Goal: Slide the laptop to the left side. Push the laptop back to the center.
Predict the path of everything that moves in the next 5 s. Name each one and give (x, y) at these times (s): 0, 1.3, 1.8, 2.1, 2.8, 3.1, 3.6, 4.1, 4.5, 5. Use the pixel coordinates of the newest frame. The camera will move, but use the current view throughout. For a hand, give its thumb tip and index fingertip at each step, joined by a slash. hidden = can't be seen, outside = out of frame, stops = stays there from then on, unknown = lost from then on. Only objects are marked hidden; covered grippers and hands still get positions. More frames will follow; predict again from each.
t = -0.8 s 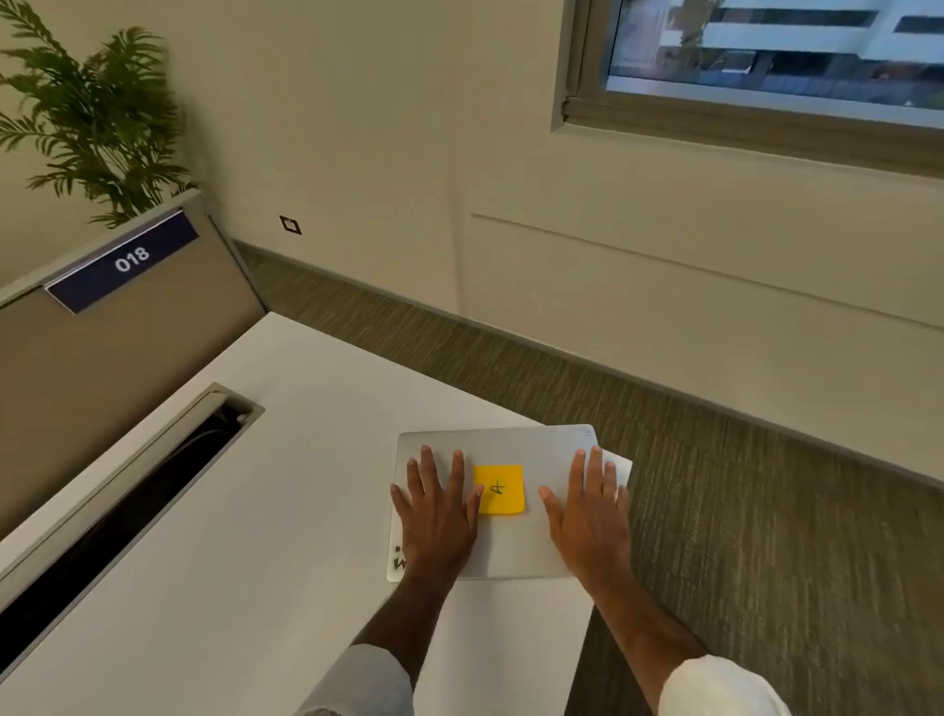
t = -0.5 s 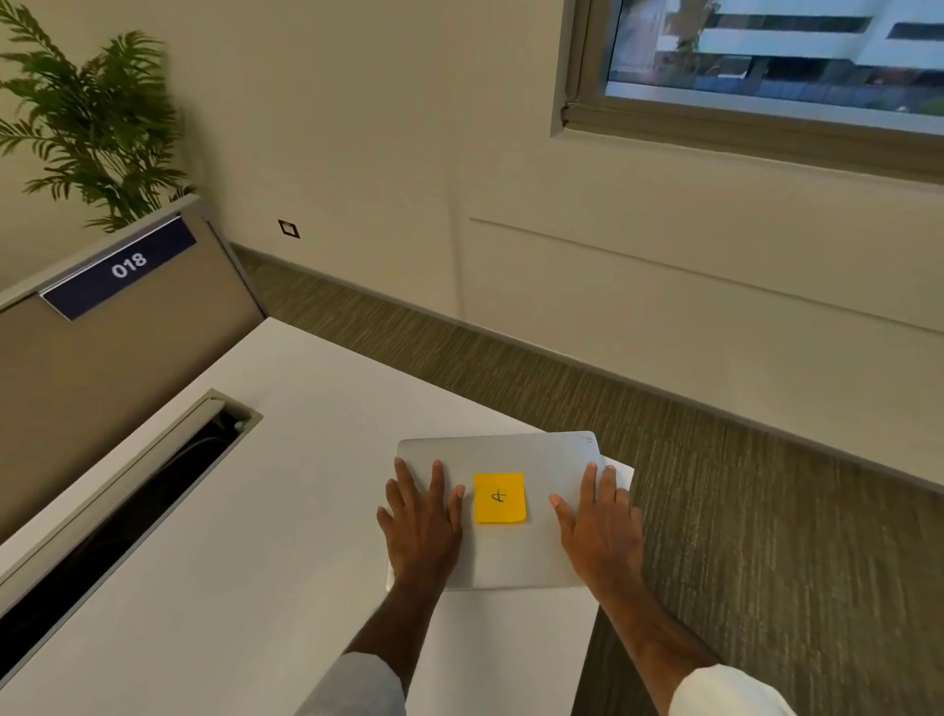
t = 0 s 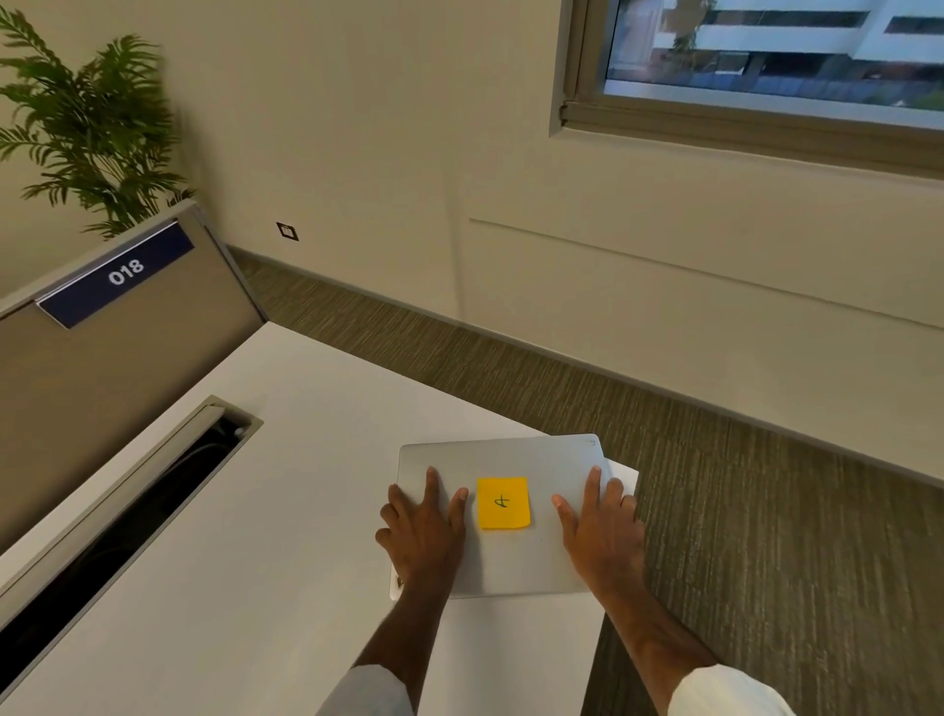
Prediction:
silver laptop with yellow sticky note: (504, 511) (505, 517) (480, 526) (444, 541) (279, 664) outside outside outside outside outside
left hand: (463, 493)/(427, 475) (460, 492)/(411, 459) (432, 502)/(382, 469) (393, 521)/(341, 486) (209, 658)/(144, 627) outside/(49, 714) outside outside outside outside
right hand: (559, 496)/(599, 472) (552, 488)/(608, 460) (528, 494)/(584, 464) (490, 506)/(549, 468) (328, 608)/(401, 536) (254, 669)/(337, 579) outside/(254, 653) outside/(210, 714) outside outside

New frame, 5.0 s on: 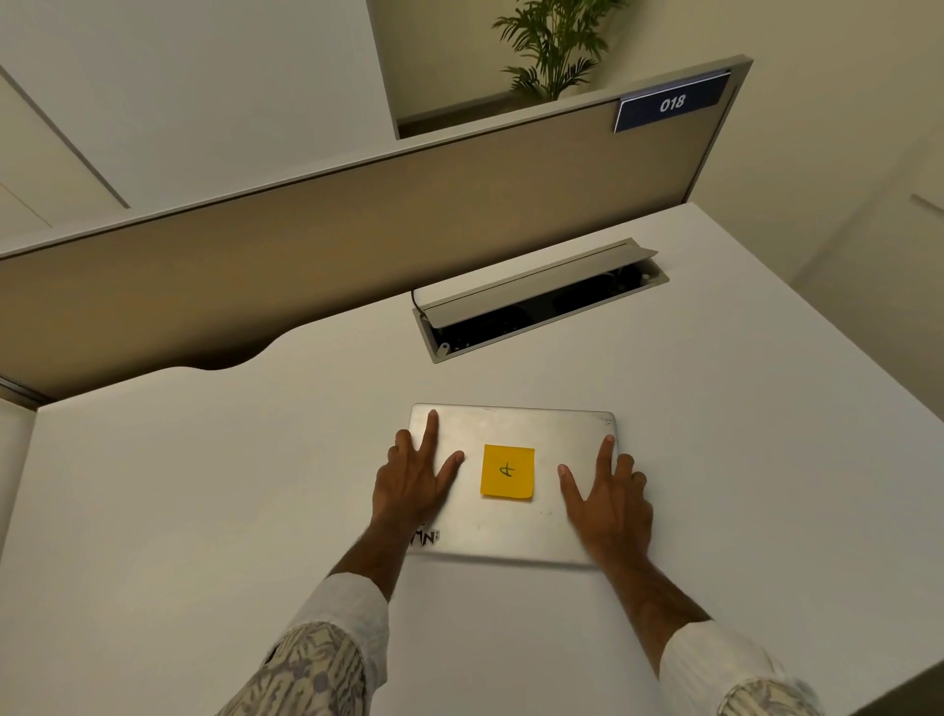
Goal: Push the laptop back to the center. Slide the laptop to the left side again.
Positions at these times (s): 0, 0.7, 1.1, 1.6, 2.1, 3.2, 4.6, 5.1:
silver laptop with yellow sticky note: (509, 481) (511, 481) (511, 481) (511, 481) (511, 481) (512, 481) (450, 491) (453, 491)
left hand: (456, 454)/(426, 411) (457, 455)/(422, 412) (467, 457)/(440, 414) (494, 462)/(482, 417) (500, 465)/(483, 420) (473, 451)/(418, 430) (402, 482)/(336, 465) (399, 487)/(339, 472)
right hand: (567, 470)/(616, 442) (570, 471)/(614, 452) (548, 461)/(576, 428) (528, 465)/(544, 428) (521, 465)/(542, 434) (575, 461)/(612, 442) (497, 447)/(523, 413) (495, 447)/(522, 414)

